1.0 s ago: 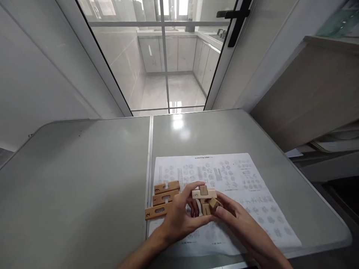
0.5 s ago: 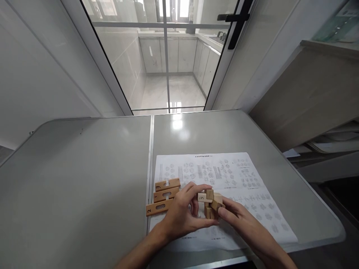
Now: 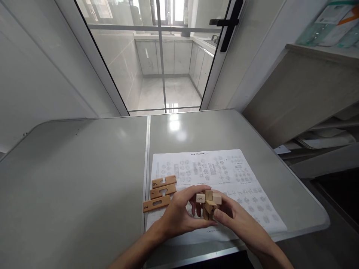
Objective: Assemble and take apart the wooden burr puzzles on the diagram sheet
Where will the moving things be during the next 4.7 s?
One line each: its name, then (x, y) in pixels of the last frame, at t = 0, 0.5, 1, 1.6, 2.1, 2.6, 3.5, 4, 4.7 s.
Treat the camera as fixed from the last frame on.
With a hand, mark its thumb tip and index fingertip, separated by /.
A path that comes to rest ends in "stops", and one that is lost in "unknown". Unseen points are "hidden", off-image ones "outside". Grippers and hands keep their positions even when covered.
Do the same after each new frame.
flat brown wooden piece with open notch, marked 3: (164, 182) (164, 182) (164, 182) (167, 180) (163, 180) (176, 179) (184, 175) (182, 172) (184, 166)
flat brown wooden piece with slot and side gap, marked 1: (163, 191) (163, 191) (163, 191) (167, 189) (163, 190) (176, 189) (185, 184) stops
flat brown wooden piece with closed slot, marked 2: (156, 203) (156, 203) (156, 203) (161, 198) (157, 203) (171, 201) (177, 198) (179, 207) (199, 158)
pale wooden burr puzzle of square bars: (209, 201) (207, 200) (207, 201) (240, 155) (237, 151) stops
pale notched square wooden bar: (208, 206) (206, 208) (207, 202) (240, 155) (237, 151) stops
left hand: (217, 226)/(210, 189) (217, 235)/(211, 195) (215, 226)/(211, 186) (172, 191)/(174, 177) (157, 203)/(156, 180) (175, 203)/(173, 180) (182, 177)/(180, 175) (180, 173)/(176, 175) (179, 164)/(180, 168)
right hand: (212, 210)/(198, 195) (212, 204)/(211, 210) (213, 196)/(220, 218) (238, 157)/(238, 162) (235, 148)/(237, 156) (231, 146)/(233, 158) (186, 201)/(180, 199) (184, 209)/(189, 207) (199, 156)/(195, 157)

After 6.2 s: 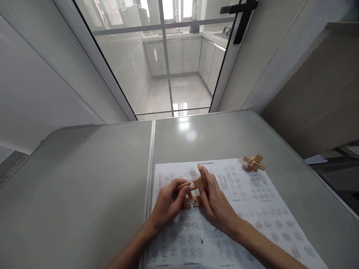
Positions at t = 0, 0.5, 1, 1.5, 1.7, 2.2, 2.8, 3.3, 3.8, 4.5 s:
flat brown wooden piece with closed slot, marked 2: (203, 179) (204, 180) (204, 181) (204, 182) (204, 182) (202, 183) (202, 182) (194, 186) (195, 184) (196, 184)
left hand: (189, 187)/(190, 188) (188, 187)/(190, 188) (188, 188)/(190, 189) (188, 187)/(190, 190) (188, 187)/(190, 190) (188, 188)/(191, 190) (188, 187)/(193, 189) (192, 191)/(195, 194) (194, 192)/(194, 196) (194, 193)/(194, 198)
right hand: (203, 189)/(200, 166) (203, 190)/(200, 167) (203, 192)/(201, 168) (203, 192)/(200, 169) (203, 193)/(201, 169) (201, 193)/(198, 170) (202, 191)/(199, 168) (196, 197)/(190, 173) (198, 194)/(191, 172) (199, 193)/(191, 173)

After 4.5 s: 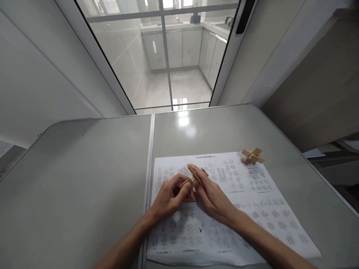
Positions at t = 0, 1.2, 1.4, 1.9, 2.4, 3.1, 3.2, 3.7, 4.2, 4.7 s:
flat brown wooden piece with open notch, marked 3: (194, 179) (193, 178) (188, 174) (180, 170) (182, 173) (190, 187) (188, 187) (189, 193) (191, 197) (192, 196)
flat brown wooden piece with slot and side gap, marked 1: (191, 197) (191, 197) (191, 197) (185, 198) (186, 207) (208, 180) (208, 188) (207, 200) (209, 204) (203, 204)
flat brown wooden piece with closed slot, marked 2: (195, 176) (194, 177) (190, 174) (182, 170) (186, 173) (192, 191) (192, 193) (194, 199) (197, 202) (203, 199)
left hand: (192, 184)/(192, 189) (192, 184)/(194, 182) (185, 178)/(189, 176) (180, 172)/(180, 174) (182, 175)/(181, 178) (193, 187)/(191, 190) (194, 188)/(193, 190) (196, 196)/(195, 197) (197, 200)/(195, 201) (196, 197)/(195, 198)
right hand: (198, 185)/(190, 165) (197, 187)/(188, 167) (196, 187)/(194, 164) (188, 204)/(188, 195) (188, 209)/(190, 206) (215, 171)/(208, 175) (213, 174)/(206, 178) (208, 181)/(202, 187) (208, 184)/(204, 190) (204, 186)/(200, 190)

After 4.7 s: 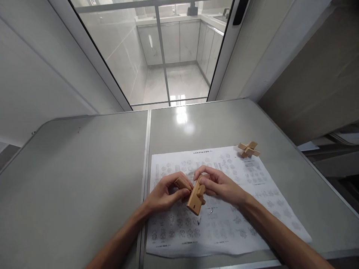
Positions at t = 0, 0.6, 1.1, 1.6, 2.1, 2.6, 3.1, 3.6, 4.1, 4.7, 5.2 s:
flat brown wooden piece with open notch, marked 3: (188, 190) (188, 188) (191, 185) (189, 182) (190, 181) (190, 182) (192, 179) (222, 143) (226, 142) stops
flat brown wooden piece with slot and side gap, marked 1: (197, 196) (193, 194) (192, 190) (189, 187) (188, 185) (188, 185) (189, 180) (222, 143) (226, 142) stops
flat brown wooden piece with closed slot, marked 2: (198, 192) (195, 189) (195, 185) (193, 182) (192, 182) (191, 182) (192, 177) (222, 143) (226, 142) stops
left hand: (191, 191)/(190, 191) (188, 186)/(188, 187) (182, 176)/(186, 176) (192, 212)/(182, 157) (191, 196)/(186, 159) (191, 196)/(187, 161) (188, 190)/(186, 160) (185, 182)/(187, 164) (186, 181)/(189, 170) (186, 182)/(190, 173) (183, 177)/(187, 175)
right hand: (199, 180)/(195, 183) (195, 177)/(191, 180) (195, 174)/(191, 177) (195, 175)/(192, 176) (196, 172)/(194, 173) (194, 173)/(193, 173) (196, 169)/(196, 172) (223, 149)/(228, 150) (228, 146)/(231, 147) (208, 161)/(210, 157) (196, 172)/(194, 173)

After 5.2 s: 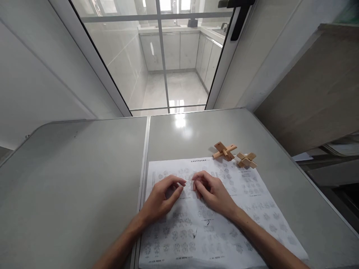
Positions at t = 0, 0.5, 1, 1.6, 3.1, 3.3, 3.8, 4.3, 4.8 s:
pale wooden burr puzzle of square bars: (246, 161) (246, 161) (246, 161) (246, 161) hidden (196, 202) (185, 199) (184, 194) (184, 192)
pale notched square wooden bar: (246, 161) (246, 161) (246, 161) (246, 161) hidden (195, 204) (184, 201) (183, 197) (183, 196)
left hand: (182, 187)/(186, 186) (173, 175)/(176, 178) (173, 175)/(176, 178) (171, 175)/(175, 178) (180, 187)/(182, 184) (191, 231)/(192, 186) (192, 226)/(191, 188) (190, 223)/(188, 184) (192, 214)/(185, 183)
right hand: (195, 183)/(193, 184) (197, 180)/(195, 182) (203, 171)/(202, 179) (206, 170)/(210, 181) unknown

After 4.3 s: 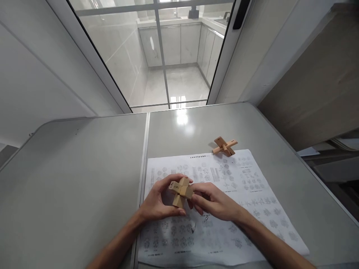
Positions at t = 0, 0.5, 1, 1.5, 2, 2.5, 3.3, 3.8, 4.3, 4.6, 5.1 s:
pale wooden burr puzzle of square bars: (182, 191) (183, 188) (183, 189) (181, 188) (182, 190) (182, 191) (199, 172) (195, 174) (192, 182) (190, 187) (191, 187)
pale notched square wooden bar: (181, 194) (181, 192) (181, 193) (180, 191) (181, 195) (181, 198) (173, 182) (161, 173) (159, 171) stops
left hand: (187, 219)/(186, 181) (190, 210)/(183, 179) (192, 210)/(184, 181) (191, 208)/(184, 181) (191, 213)/(187, 185) (191, 218)/(185, 205) (185, 194)/(177, 172) (171, 175)/(159, 163) (182, 188)/(184, 178) (179, 188)/(181, 184) (181, 189)/(182, 184)
right hand: (189, 197)/(192, 209) (189, 194)/(186, 189) (191, 195)/(187, 192) (190, 195)/(187, 193) (190, 197)/(189, 197) (186, 203)/(189, 184) (196, 185)/(201, 164) (192, 184)/(197, 163) (188, 198)/(191, 172) (185, 201)/(185, 175) (186, 203)/(186, 176)

